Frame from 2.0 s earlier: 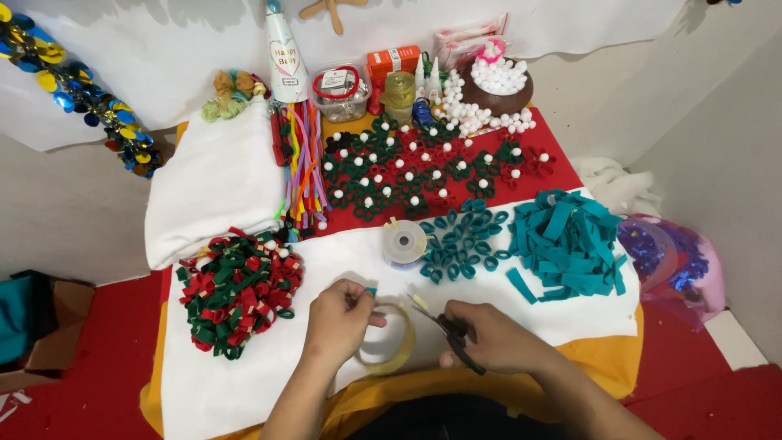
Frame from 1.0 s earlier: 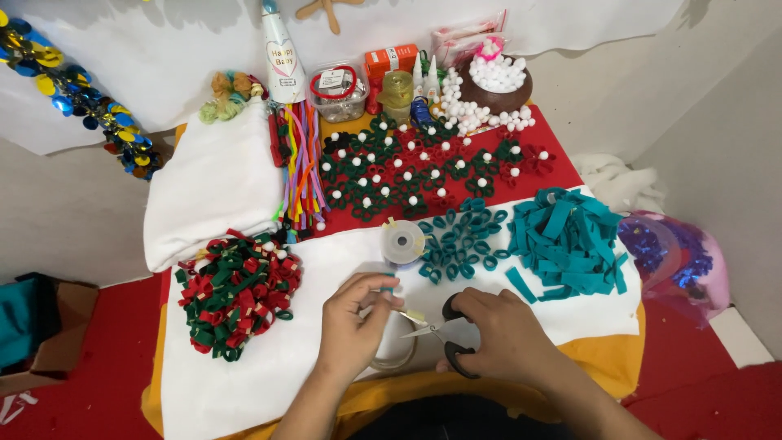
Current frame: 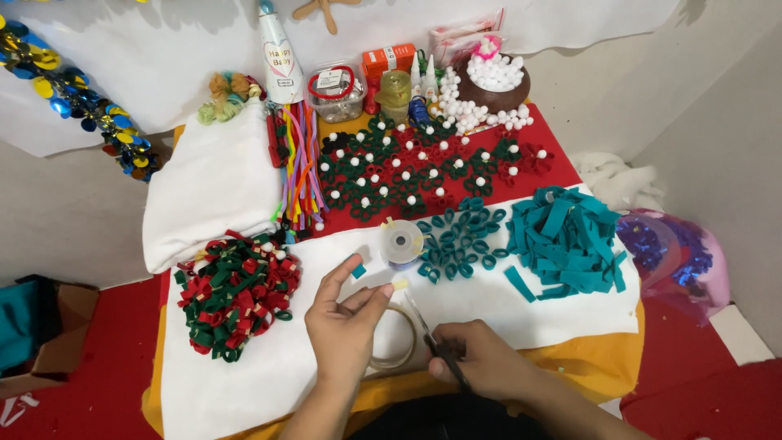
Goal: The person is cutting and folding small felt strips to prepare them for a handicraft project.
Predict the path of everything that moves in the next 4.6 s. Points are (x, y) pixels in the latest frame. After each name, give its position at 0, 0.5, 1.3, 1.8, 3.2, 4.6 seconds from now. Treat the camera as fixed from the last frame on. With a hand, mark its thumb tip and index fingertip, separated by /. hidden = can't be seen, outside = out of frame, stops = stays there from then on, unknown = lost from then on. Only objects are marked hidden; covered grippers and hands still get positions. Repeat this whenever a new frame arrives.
black-handled scissors: (433, 342) (434, 336) (435, 333) (437, 332) (423, 363) (445, 322)
teal felt strip: (358, 271) (362, 275) (366, 276) (366, 276) (382, 258) (388, 258)
small yellowish tape piece: (400, 285) (405, 288) (409, 288) (410, 288) (401, 314) (422, 272)
left hand: (387, 287)/(358, 256) (394, 292)/(363, 260) (399, 293)/(366, 262) (398, 293)/(365, 263) (390, 335)/(392, 258) (406, 325)/(385, 247)
right hand: (423, 362)/(438, 366) (420, 346)/(431, 361) (421, 349)/(431, 355) (422, 346)/(429, 349) (417, 405)/(434, 360) (431, 334)/(441, 343)

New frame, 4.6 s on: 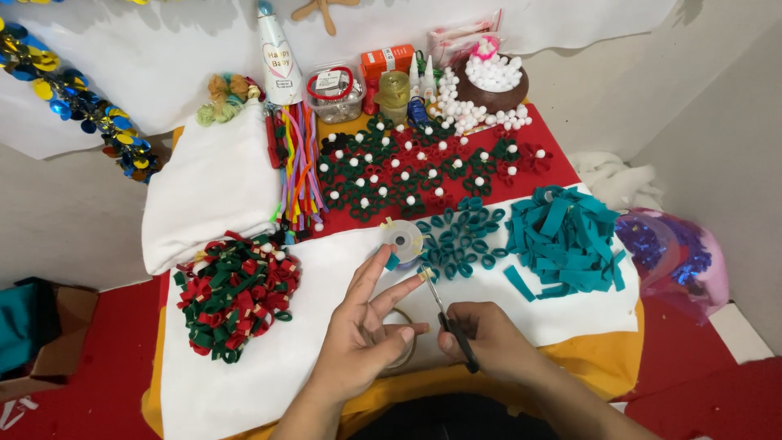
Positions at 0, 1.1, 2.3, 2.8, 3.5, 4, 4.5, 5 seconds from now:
black-handled scissors: (448, 325) (431, 322) (431, 327) (466, 322) (463, 342) stops
teal felt strip: (392, 262) (342, 241) (378, 253) (367, 248) (397, 261) (409, 267) (440, 282) (451, 300)
small yellowish tape piece: (426, 275) (402, 304) (408, 308) (408, 295) (436, 309) (444, 310) (492, 247) (494, 260)
left hand: (410, 328)/(389, 250) (387, 299)/(333, 230) (394, 314)/(383, 250) (381, 318)/(354, 243) (410, 342)/(385, 252) (420, 349)/(398, 260) (440, 378)/(433, 281) (433, 328)/(428, 291)
right hand: (435, 337)/(444, 346) (430, 354)/(442, 311) (424, 368)/(441, 319) (484, 340)/(479, 295) (459, 302)/(451, 301) (446, 312)/(448, 314) (462, 300)/(490, 256) (459, 313)/(492, 268)

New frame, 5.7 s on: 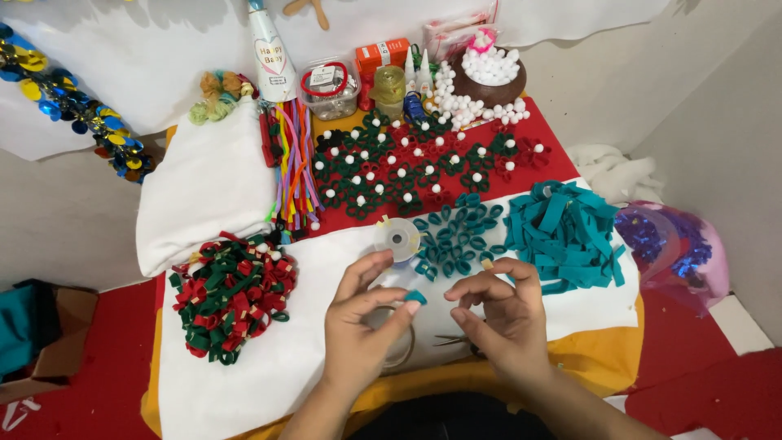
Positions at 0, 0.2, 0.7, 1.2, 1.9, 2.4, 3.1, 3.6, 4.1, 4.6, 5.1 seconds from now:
teal felt strip: (415, 298) (428, 309) (430, 315) (436, 312) (428, 302) stops
small yellowish tape piece: (486, 264) (468, 264) (461, 267) (473, 262) hidden hidden hidden hidden hidden hidden hidden
left hand: (415, 303)/(412, 296) (427, 312)/(427, 307) (428, 317)/(433, 314) (434, 318)/(434, 310) (418, 303)/(417, 305) (416, 299)/(414, 299) (416, 299)/(417, 298) (417, 292)/(416, 292) stops
right hand: (456, 313)/(489, 272) (443, 319)/(471, 271) (441, 321)/(464, 274) (446, 315)/(474, 269) (442, 299)/(441, 300) (436, 296)/(435, 295) (426, 295)/(427, 281) (437, 290)/(432, 283) (444, 286)/(438, 281) (433, 292)/(427, 283) (429, 302)/(431, 295)

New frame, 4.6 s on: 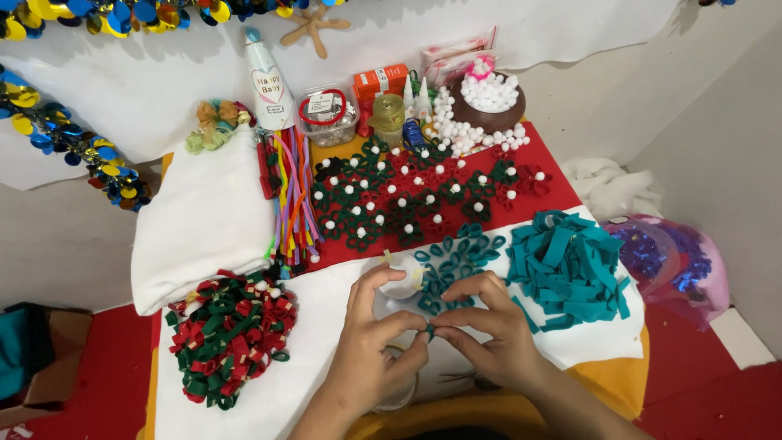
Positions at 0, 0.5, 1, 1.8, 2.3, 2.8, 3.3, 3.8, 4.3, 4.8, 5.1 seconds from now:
teal felt strip: (430, 331) (433, 334) (428, 324) (422, 317) (420, 311) (424, 326) (427, 335) (468, 283) hidden hidden hidden
left hand: (424, 331)/(425, 330) (427, 333)/(426, 333) (425, 326)/(422, 324) (418, 316)/(415, 315) (414, 313)/(410, 314) (421, 327)/(412, 334) (426, 332)/(417, 339) (417, 317)/(411, 303) (378, 302)/(378, 267) (349, 304)/(397, 268) (341, 304)/(394, 263)
right hand: (438, 330)/(431, 321) (433, 339)/(436, 331) (451, 308)/(439, 302) (431, 318)/(431, 316) (440, 314)/(427, 306) (427, 328)/(428, 325) (432, 337)/(428, 335) (464, 279)/(464, 275) (483, 258)/(485, 255) (435, 322)/(435, 309) (436, 311)/(436, 301)

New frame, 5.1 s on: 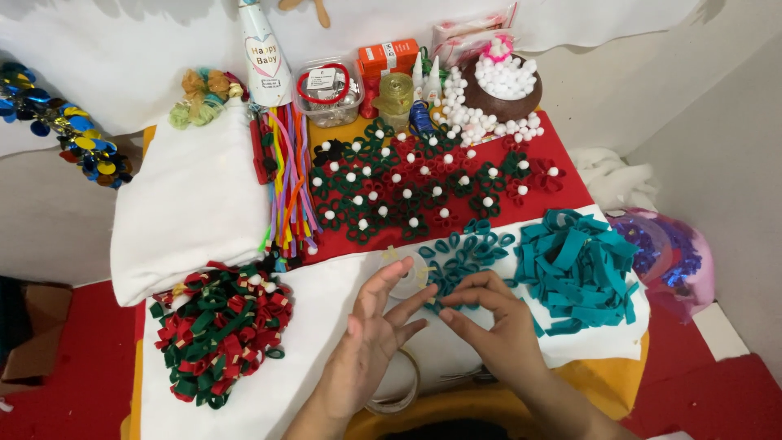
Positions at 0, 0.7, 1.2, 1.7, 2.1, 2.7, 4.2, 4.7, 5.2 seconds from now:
teal felt strip: hidden hidden hidden (588, 255) (489, 315) (450, 329) (437, 326) stops
small yellowish tape piece: (431, 288) (442, 286) (464, 275) (484, 264) (499, 256) (480, 276) (458, 281) stops
left hand: (352, 315)/(405, 265) (368, 322)/(417, 267) (400, 313)/(402, 282) (382, 299)/(388, 309) (433, 320)/(444, 299) (449, 339)/(447, 332) (437, 328)/(431, 326) (442, 331)/(437, 319) (433, 326)/(433, 324)
right hand: (444, 313)/(443, 302) (444, 302)/(443, 307) (579, 230)/(590, 218) (580, 253)/(609, 218) (491, 302)/(503, 261) (457, 325)/(484, 283) (447, 333)/(463, 288) (448, 325)/(462, 289) (450, 326)/(466, 289)

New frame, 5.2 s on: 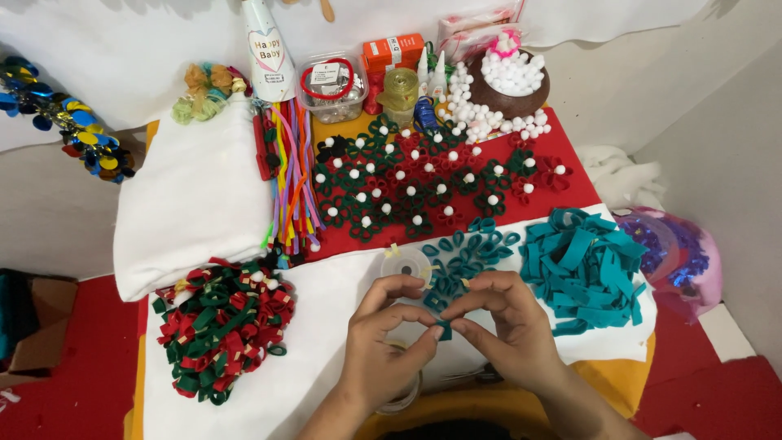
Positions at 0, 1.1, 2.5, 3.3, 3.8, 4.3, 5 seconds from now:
teal felt strip: (444, 330) (444, 324) (405, 297) (413, 312) stops
small yellowish tape piece: (466, 284) (465, 282) (436, 265) hidden hidden hidden hidden
left hand: (437, 326)/(437, 324) (446, 330)/(444, 312) (401, 299)/(399, 301) (417, 318)/(411, 318) (415, 316)/(411, 316) (417, 318)/(416, 318) (418, 319)/(418, 316)
right hand: (455, 326)/(471, 289) (455, 327)/(470, 285) (438, 312)/(437, 300) (430, 303)/(430, 307) (431, 302)/(434, 304) (427, 309)/(432, 308) (445, 305)/(450, 304)

